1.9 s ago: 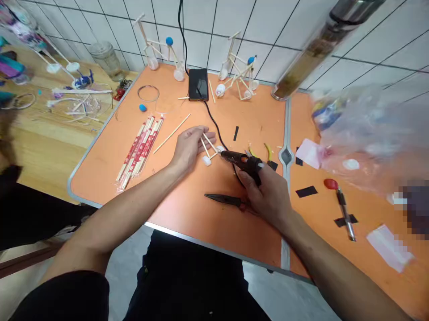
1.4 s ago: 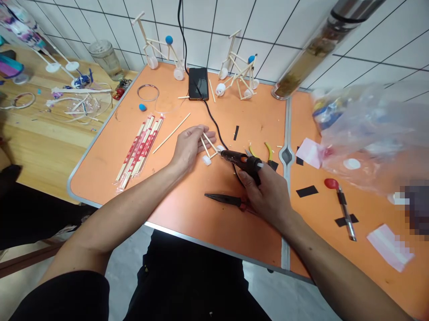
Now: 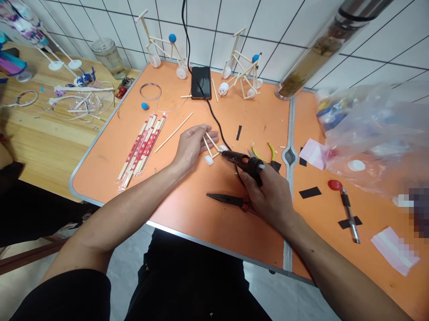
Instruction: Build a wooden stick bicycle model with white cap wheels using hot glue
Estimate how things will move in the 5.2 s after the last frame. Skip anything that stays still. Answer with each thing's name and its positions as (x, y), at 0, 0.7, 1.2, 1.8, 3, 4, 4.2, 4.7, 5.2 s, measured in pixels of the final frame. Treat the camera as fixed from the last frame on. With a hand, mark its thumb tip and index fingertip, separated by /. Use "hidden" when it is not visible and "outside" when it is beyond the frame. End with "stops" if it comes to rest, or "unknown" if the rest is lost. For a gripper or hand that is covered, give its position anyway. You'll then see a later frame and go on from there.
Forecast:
black hot glue gun: (246, 162) (248, 163) (247, 162) (246, 163) (245, 163) (247, 162) (250, 162) (255, 161) (246, 164)

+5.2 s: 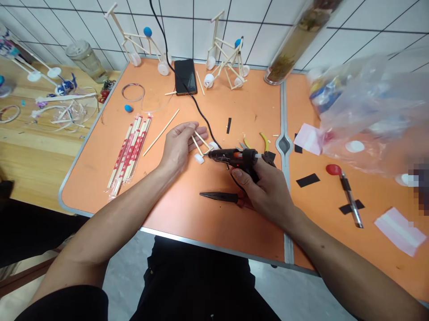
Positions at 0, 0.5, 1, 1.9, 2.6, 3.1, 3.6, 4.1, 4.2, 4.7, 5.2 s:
right hand: (232, 168)/(231, 162) (230, 169)/(228, 168) (230, 168)/(231, 171) (232, 170)/(234, 173) (231, 169)/(233, 170) (232, 167)/(235, 170) (232, 168)/(236, 171) stops

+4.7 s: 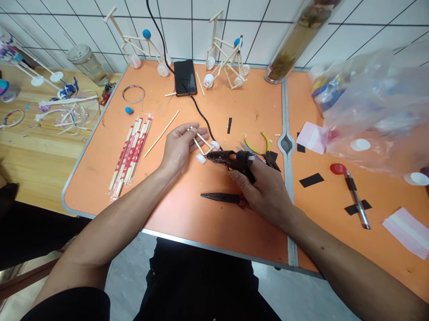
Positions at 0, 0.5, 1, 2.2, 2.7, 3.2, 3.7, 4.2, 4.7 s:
black hot glue gun: (233, 160) (233, 160) (235, 159) (243, 156) (240, 155) stops
right hand: (232, 170)/(237, 175) (233, 170)/(236, 174) (233, 169)/(236, 172) (240, 166)/(238, 155) (238, 167)/(237, 157) (238, 166)/(237, 155) stops

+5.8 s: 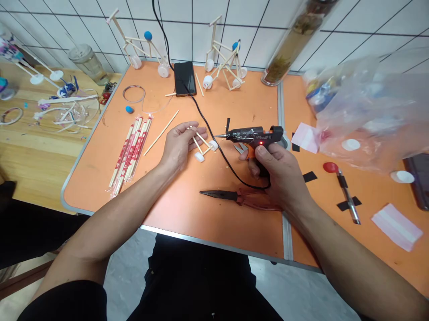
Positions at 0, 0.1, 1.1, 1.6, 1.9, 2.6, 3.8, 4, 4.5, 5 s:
black hot glue gun: (255, 139) (258, 138) (278, 128) (277, 128) (276, 129) (275, 129) (273, 130) (273, 129) (273, 127) (277, 125)
right hand: (254, 143)/(250, 154) (256, 141)/(251, 152) (273, 130)/(267, 139) (270, 128)/(265, 140) (269, 129)/(265, 140) (270, 128)/(266, 140) (262, 134)/(265, 139) (261, 137)/(264, 139) (274, 121)/(265, 136) (281, 131)/(268, 132)

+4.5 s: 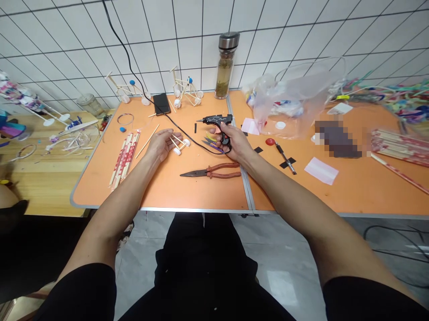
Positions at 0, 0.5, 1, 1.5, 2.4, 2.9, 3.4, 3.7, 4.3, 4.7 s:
right hand: (216, 118)/(217, 129) (215, 120)/(216, 125) (214, 124)/(214, 123) (214, 125)/(214, 124) stops

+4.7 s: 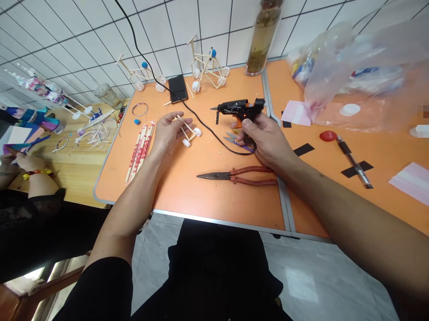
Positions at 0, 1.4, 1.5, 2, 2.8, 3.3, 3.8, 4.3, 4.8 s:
black hot glue gun: (241, 111) (241, 110) (241, 110) (241, 110) (241, 110) (242, 110) (242, 110) (231, 121) (226, 140)
stick frame with two white cap wheels: (188, 132) (194, 133) (194, 133) (198, 137) (209, 153) (203, 149) stops
left hand: (187, 118)/(182, 115) (201, 125)/(196, 120) (202, 126)/(199, 123) (202, 137)/(207, 137) (213, 169)/(219, 139) (199, 163)/(211, 131) (194, 158)/(202, 134) (196, 158)/(194, 149) (195, 154)/(193, 149)
right hand: (242, 119)/(238, 120) (241, 119)/(239, 121) (241, 119)/(239, 121) (241, 119)/(237, 118) (242, 119)/(237, 118) (242, 117)/(240, 120) (243, 115)/(240, 123) (225, 132)/(226, 132) (223, 148)/(221, 143)

